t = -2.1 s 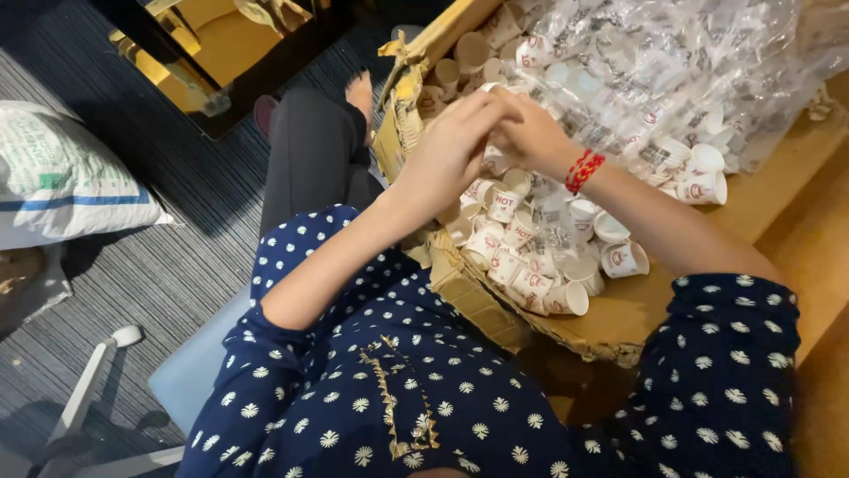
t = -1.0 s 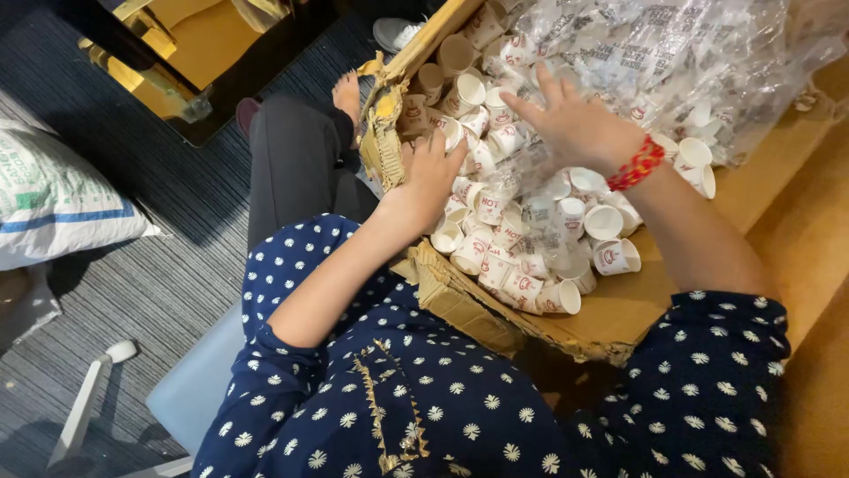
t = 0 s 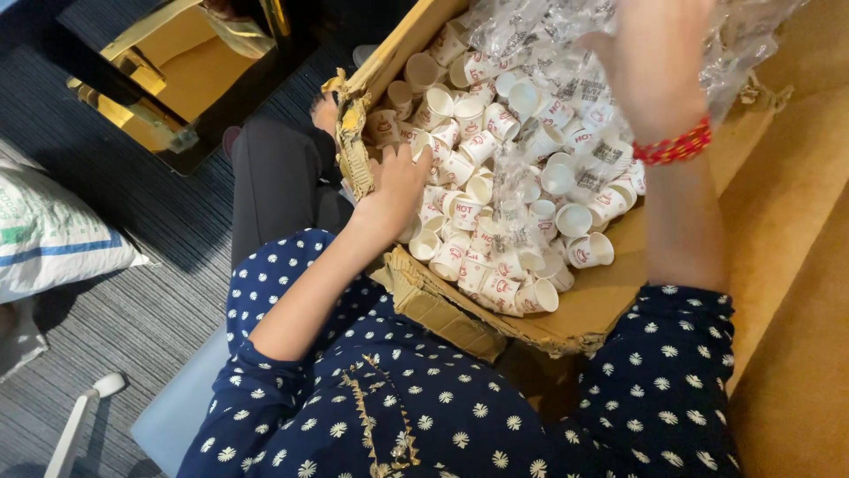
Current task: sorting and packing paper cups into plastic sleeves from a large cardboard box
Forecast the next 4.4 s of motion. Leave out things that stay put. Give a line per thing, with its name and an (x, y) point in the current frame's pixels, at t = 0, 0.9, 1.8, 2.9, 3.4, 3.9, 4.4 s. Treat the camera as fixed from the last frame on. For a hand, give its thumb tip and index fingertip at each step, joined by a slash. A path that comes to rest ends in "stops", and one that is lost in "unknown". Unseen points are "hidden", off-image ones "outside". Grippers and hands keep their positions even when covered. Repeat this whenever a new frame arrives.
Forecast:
stack of white paper cups: (415, 142) (420, 116) (424, 128) (418, 108) (422, 109) (444, 117) (434, 118)
bunch of clear printed plastic sleeves: (637, 60) (621, 39) stops
few nested white paper cups: hidden hidden hidden (453, 134) (446, 111) (481, 102) hidden
left hand: (407, 196)/(423, 153) (404, 151)/(402, 103) (442, 153)/(417, 75) (403, 140)/(415, 78) (404, 140)/(426, 88) (409, 143)/(433, 92) (419, 153)/(438, 93)
right hand: (558, 51)/(572, 5) (456, 185)/(437, 154) (441, 176)/(410, 83) (457, 128)/(444, 115) (451, 153)/(449, 141) (485, 89)/(478, 80) (460, 102)/(462, 89)

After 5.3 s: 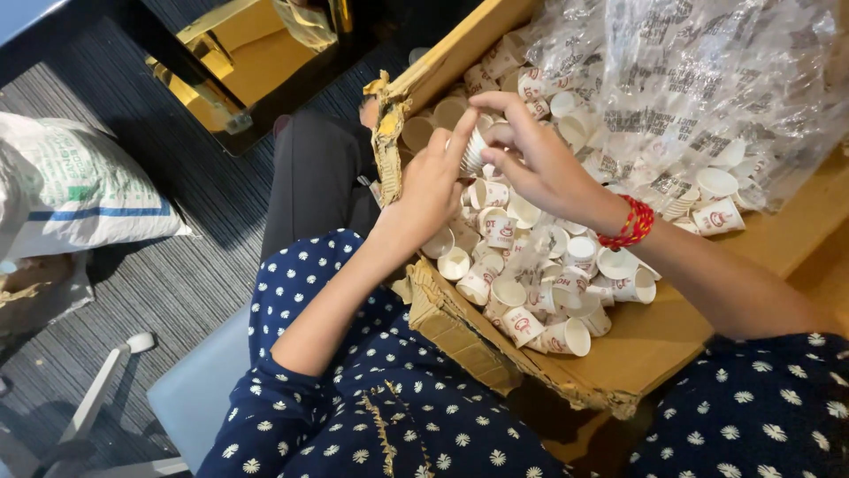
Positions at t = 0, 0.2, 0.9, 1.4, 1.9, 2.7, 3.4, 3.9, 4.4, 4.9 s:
stack of white paper cups: (472, 149) (466, 155) (465, 158) (471, 143) (480, 140) (518, 173) (505, 162) (511, 175) (523, 192) (525, 190)
white paper cup with red print: hidden hidden (510, 119) (487, 120) hidden hidden hidden hidden hidden hidden
white paper cup with red print: hidden hidden hidden hidden (548, 96) (542, 164) hidden hidden hidden hidden
white paper cup with red print: hidden hidden hidden hidden hidden hidden hidden (540, 134) (539, 142) (581, 147)
left hand: (457, 182)/(470, 109) (452, 179)/(477, 116) (440, 185)/(471, 127) (461, 175)/(464, 102) (447, 170)/(476, 104) (487, 213)/(533, 142) (479, 208)/(515, 152) (505, 226)/(541, 149) (508, 235)/(558, 168) (510, 222)/(540, 150)
right hand: (485, 153)/(472, 105) (500, 125)/(483, 87) (493, 152)/(526, 131) (483, 141)/(486, 85) (524, 121)/(516, 75) (562, 100)/(514, 105) (526, 195)/(521, 183) (555, 108)/(533, 111) (550, 123)/(529, 123) (573, 103)/(552, 98)

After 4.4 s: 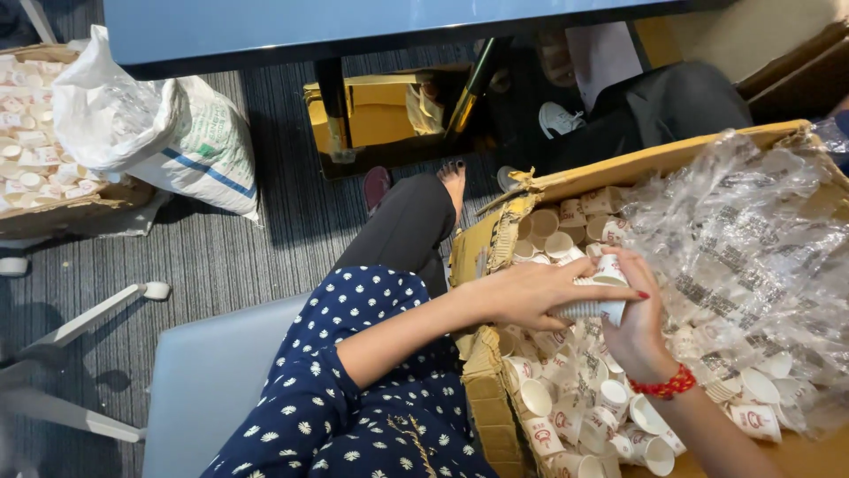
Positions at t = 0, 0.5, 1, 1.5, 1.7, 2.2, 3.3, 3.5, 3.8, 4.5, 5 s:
stack of white paper cups: (586, 303) (587, 302) (578, 299) (582, 298) (566, 297) (564, 271) (581, 267) (567, 264) (584, 247) (581, 245) (585, 239)
white paper cup with red print: (610, 271) (647, 289) (617, 303) (607, 299) hidden hidden hidden hidden hidden hidden hidden
left hand: (562, 332)/(635, 295) (562, 323)/(615, 276) (558, 317)/(609, 276) (558, 322)/(616, 281) (555, 314)/(604, 276) (558, 294)/(581, 248) (558, 292)/(606, 222) (558, 283)/(587, 210) (570, 271)/(604, 215) (561, 274)/(588, 202) (564, 269)/(581, 201)
right hand: (625, 260)/(607, 253) (653, 254)/(637, 243) (620, 254)/(593, 251) (592, 257)/(553, 260) (575, 271)/(551, 272) (545, 343)/(538, 325) (616, 239)/(616, 216) (582, 259)/(600, 219) (619, 248)/(614, 232) (628, 233)/(609, 229) (547, 284)/(565, 253)

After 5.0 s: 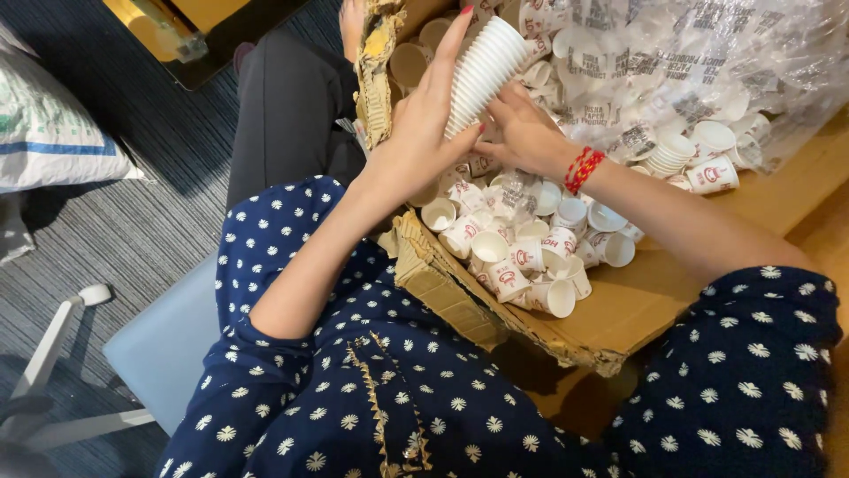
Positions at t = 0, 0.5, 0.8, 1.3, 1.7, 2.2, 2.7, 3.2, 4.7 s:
stack of white paper cups: (483, 76) (485, 81) (487, 84) (484, 76) (483, 83) (483, 74) (482, 71) (472, 81) outside
white paper cup with red print: hidden (538, 31) (549, 46) outside (523, 52) hidden hidden hidden hidden
white paper cup with red print: hidden hidden hidden outside outside (551, 14) outside (513, 31) hidden
left hand: (475, 123)/(456, 24) (478, 131)/(469, 24) (474, 136)/(472, 28) (480, 130)/(474, 24) (475, 133)/(483, 35) (477, 127)/(482, 29) (479, 127)/(487, 27) (497, 120)/(471, 17) outside
right hand: (471, 147)/(479, 100) (530, 72)/(523, 28) (545, 74)/(526, 27) (580, 17)/outside (551, 46)/(528, 23) (562, 33)/(499, 21) (583, 6)/outside (538, 32)/(508, 42) outside

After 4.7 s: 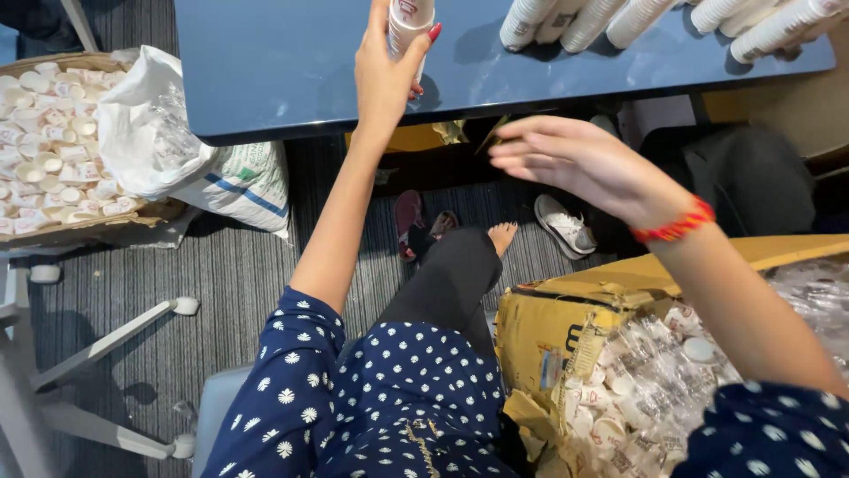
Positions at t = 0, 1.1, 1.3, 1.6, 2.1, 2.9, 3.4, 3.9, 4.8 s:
stack of white paper cups: (410, 24) (460, 137) (460, 137) (460, 137) (460, 137) (460, 137) (445, 45) (562, 142) outside
clear plastic sleeve: hidden (718, 306) (707, 297) (651, 257) (501, 360) (450, 42) (437, 43) (511, 127) (565, 452)
left hand: (433, 37)/outside (541, 352)/(535, 295) (595, 399)/(596, 319) (523, 320)/(540, 297) (500, 303)/(515, 275) (417, 18)/(426, 34) (407, 53)/(398, 51) (445, 38)/(438, 43) (572, 298)/(576, 292)
right hand: (537, 136)/(507, 132) (751, 341)/(742, 317) unknown

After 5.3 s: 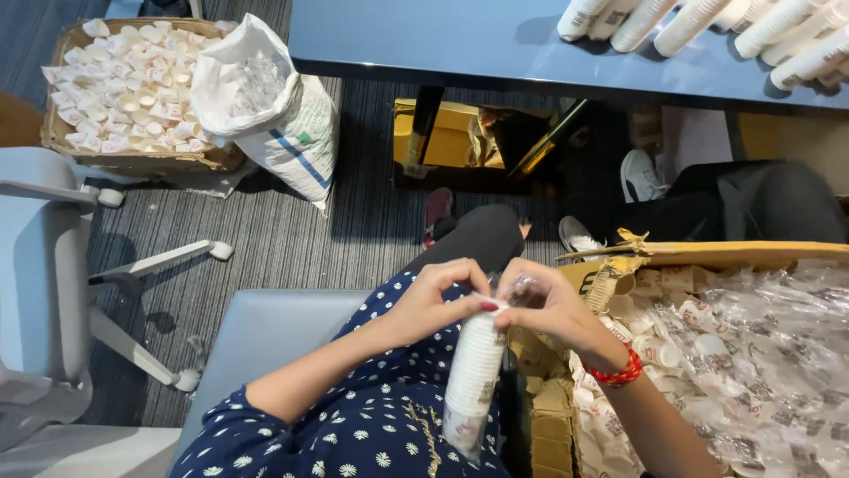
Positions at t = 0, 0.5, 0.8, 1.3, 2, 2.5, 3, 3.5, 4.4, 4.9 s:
stack of white paper cups: (474, 378) (452, 344) (458, 332) (447, 343) (460, 297) (438, 235) (442, 197) (525, 46) (569, 3) hidden
clear plastic sleeve: (475, 372) (459, 338) (463, 330) (444, 345) (456, 298) (436, 236) (440, 198) (524, 48) (569, 3) hidden
left hand: (488, 303)/(485, 298) (475, 274)/(474, 286) (476, 262)/(473, 271) (484, 307)/(478, 305) (479, 300)/(500, 258) (480, 271)/(478, 228) (473, 233)/(471, 215) (522, 90)/(505, 45) (537, 92)/(515, 47) (644, 383)/(675, 372)
right hand: (500, 318)/(506, 300) (526, 258)/(525, 257) (497, 284)/(494, 258) (490, 321)/(489, 300) (519, 264)/(514, 249) (507, 287)/(512, 241) (502, 284)/(523, 249) (479, 299)/(478, 280) (481, 312)/(476, 294) (611, 428)/(609, 391)

